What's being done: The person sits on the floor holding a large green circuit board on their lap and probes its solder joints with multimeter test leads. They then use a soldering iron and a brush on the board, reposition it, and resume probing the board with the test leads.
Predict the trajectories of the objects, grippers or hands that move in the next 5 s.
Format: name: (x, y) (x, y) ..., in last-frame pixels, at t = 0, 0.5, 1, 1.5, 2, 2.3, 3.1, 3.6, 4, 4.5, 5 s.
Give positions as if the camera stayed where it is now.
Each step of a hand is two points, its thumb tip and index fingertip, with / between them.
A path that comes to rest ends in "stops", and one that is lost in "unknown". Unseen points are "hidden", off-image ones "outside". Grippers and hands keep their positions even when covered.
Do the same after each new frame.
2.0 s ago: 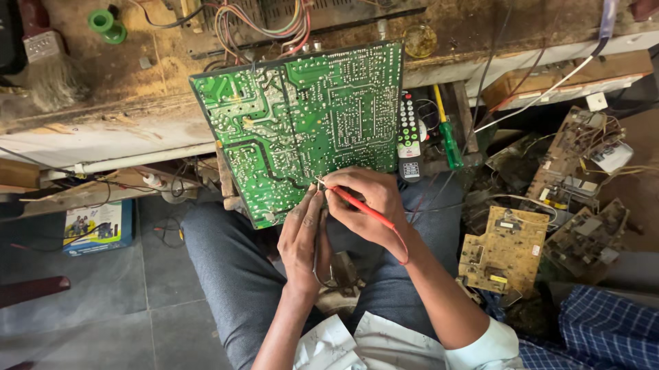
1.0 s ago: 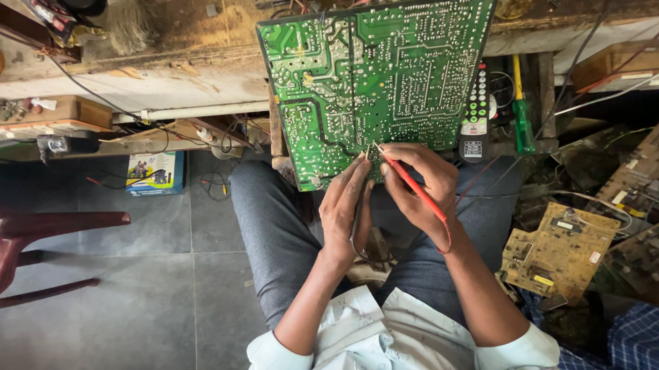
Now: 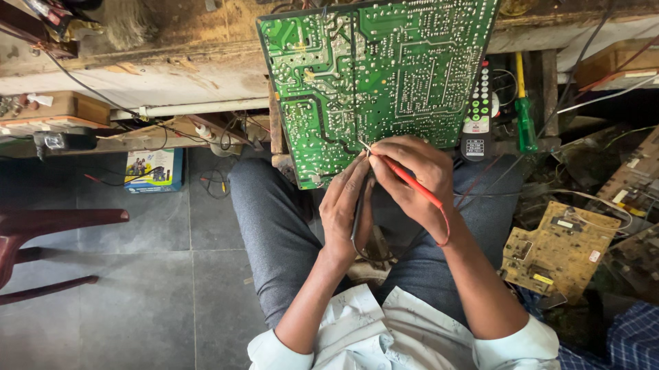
red test probe: (408, 179) (409, 178) (419, 181) (457, 134) (445, 160) (433, 165) (434, 157) (433, 157) (435, 156) (433, 152) (429, 148)
black test probe: (360, 203) (360, 203) (356, 202) (350, 203) (344, 202) stops
left hand: (368, 181)/(364, 158) (367, 182)/(365, 159) (364, 181)/(362, 157) (358, 181)/(357, 158) (352, 183)/(351, 160) stops
right hand: (374, 157)/(376, 145) (375, 155)/(377, 144) (388, 156)/(392, 145) (432, 109)/(448, 91) (416, 129)/(426, 119) (411, 132)/(415, 124) (407, 130)/(413, 117) (403, 129)/(407, 118) (406, 129)/(411, 120) (406, 124)/(416, 113) (409, 123)/(417, 105)

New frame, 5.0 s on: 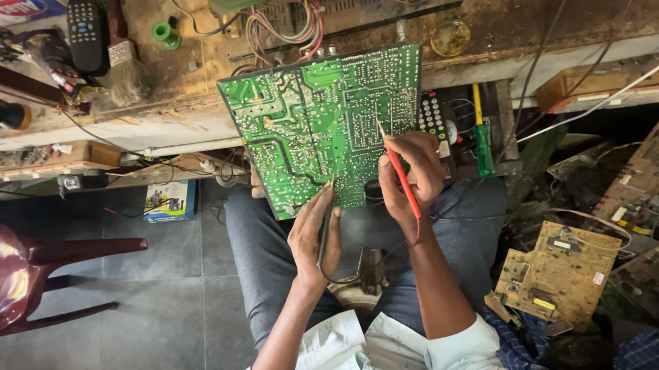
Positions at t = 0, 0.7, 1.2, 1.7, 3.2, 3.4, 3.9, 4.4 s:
red test probe: (402, 175) (412, 173) (415, 174) (419, 180) (430, 156) (429, 159) stops
black test probe: (324, 229) (322, 227) (322, 228) (321, 228) (357, 161) (358, 162) (362, 160) (361, 156)
left hand: (333, 209)/(328, 189) (330, 208)/(325, 187) (327, 209)/(324, 188) (328, 208)/(324, 187) (374, 143)/(374, 117) (376, 143)/(376, 116) (381, 140)/(382, 115) (380, 139)/(382, 112)
right hand: (383, 152)/(387, 137) (395, 149)/(402, 134) (395, 150)/(404, 135) (401, 155)/(411, 139) (408, 128)/(410, 118) stops

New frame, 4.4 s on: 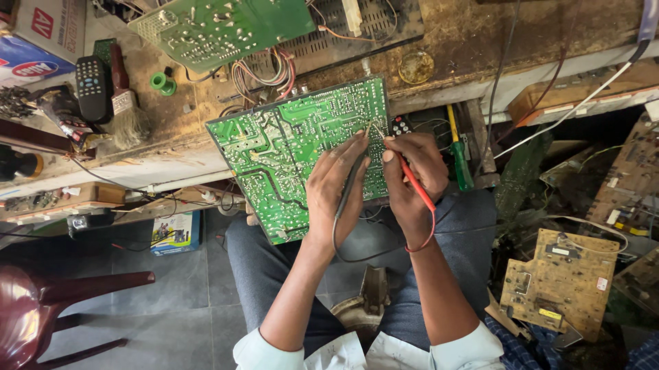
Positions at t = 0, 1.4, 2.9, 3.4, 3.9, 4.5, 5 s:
red test probe: (410, 176) (407, 173) (416, 141) (415, 151) stops
right hand: (387, 149)/(389, 138) (385, 149)/(388, 136) (394, 127)/(404, 108) (393, 132)/(399, 118) (392, 133)/(399, 119) (389, 135)/(393, 122) (388, 136)/(393, 124)

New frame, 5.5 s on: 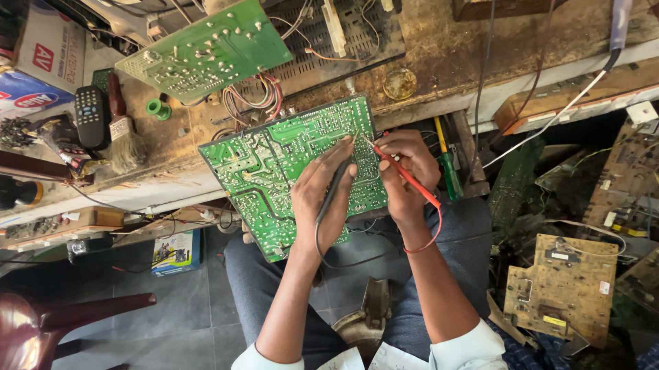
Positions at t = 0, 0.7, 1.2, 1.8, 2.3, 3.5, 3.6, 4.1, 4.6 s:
red test probe: (406, 176) (407, 178) (406, 176) (412, 173) (425, 169) (424, 172) (404, 177) (361, 173) (362, 170)
black test probe: (333, 188) (336, 181) (336, 181) (343, 182) (315, 209) (317, 191) (318, 189) (315, 187) (311, 188)
left hand: (353, 168)/(350, 144) (355, 160)/(351, 136) (356, 159)/(353, 136) (361, 160)/(358, 136) (329, 187)/(320, 166) (327, 168)/(318, 147) stops
right hand: (381, 161)/(384, 148) (381, 159)/(385, 148) (380, 157)/(384, 147) (387, 156)/(392, 145) (402, 155)/(409, 142) (403, 155)/(409, 142) (381, 163)/(386, 148) (348, 164)/(347, 149) (348, 163)/(347, 147)

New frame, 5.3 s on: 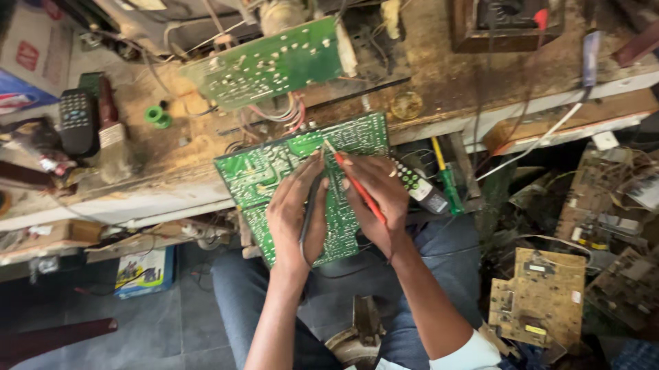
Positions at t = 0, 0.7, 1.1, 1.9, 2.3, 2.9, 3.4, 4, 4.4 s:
red test probe: (357, 185) (361, 190) (361, 190) (364, 192) (374, 227) (371, 275) (440, 338) (433, 347) (433, 347)
black test probe: (312, 200) (315, 200) (316, 200) (312, 203) (294, 279) (326, 296) (432, 355) (434, 341) (434, 341)
left hand: (323, 181)/(319, 158) (330, 177)/(322, 154) (332, 178)/(325, 157) (327, 180)/(321, 155) (303, 253)/(288, 238) (337, 278)/(327, 264) (403, 358)/(421, 333) (181, 173)/(168, 160) (200, 169)/(192, 160)
right hand: (345, 179)/(347, 162) (350, 180)/(350, 165) (351, 179)/(352, 164) (348, 181)/(352, 165) (365, 205)/(374, 190) (369, 253)/(367, 239) (445, 330)/(414, 308) (479, 320)/(451, 294) (588, 180)/(578, 173)

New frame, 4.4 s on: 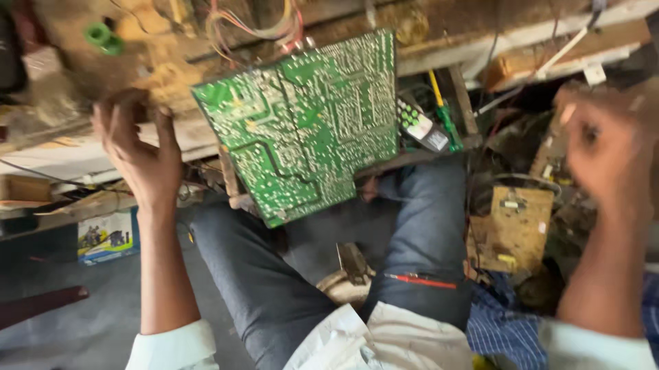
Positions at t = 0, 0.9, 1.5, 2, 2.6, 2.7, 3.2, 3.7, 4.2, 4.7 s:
large green circuit board: (307, 125) (307, 125) (307, 125) (307, 125) (307, 125) (300, 127) (302, 104) (295, 113) (323, 86) (301, 74)
soldering iron with white cord: (599, 3) (540, 53) (508, 80) (498, 77) (452, 129) (417, 129) (448, 109) (475, 119) (471, 91) (413, 129)
left hand: (163, 112)/(152, 100) (207, 175)/(199, 160) (393, 247)/(396, 240) (417, 206)/(416, 193) (312, 216)/(324, 216) (320, 210)/(335, 208) (286, 217)/(307, 211) (274, 216)/(297, 214) (281, 227)/(302, 223) (266, 244)/(281, 235)
right hand: (573, 115)/(565, 108) (630, 56)/(637, 30) (446, 124)/(482, 96) (438, 122)/(473, 96) (384, 173)/(423, 150) (366, 176)/(398, 149) (379, 140)/(422, 111) (411, 141)/(432, 124) (431, 113)/(478, 85) (363, 168)/(387, 146)

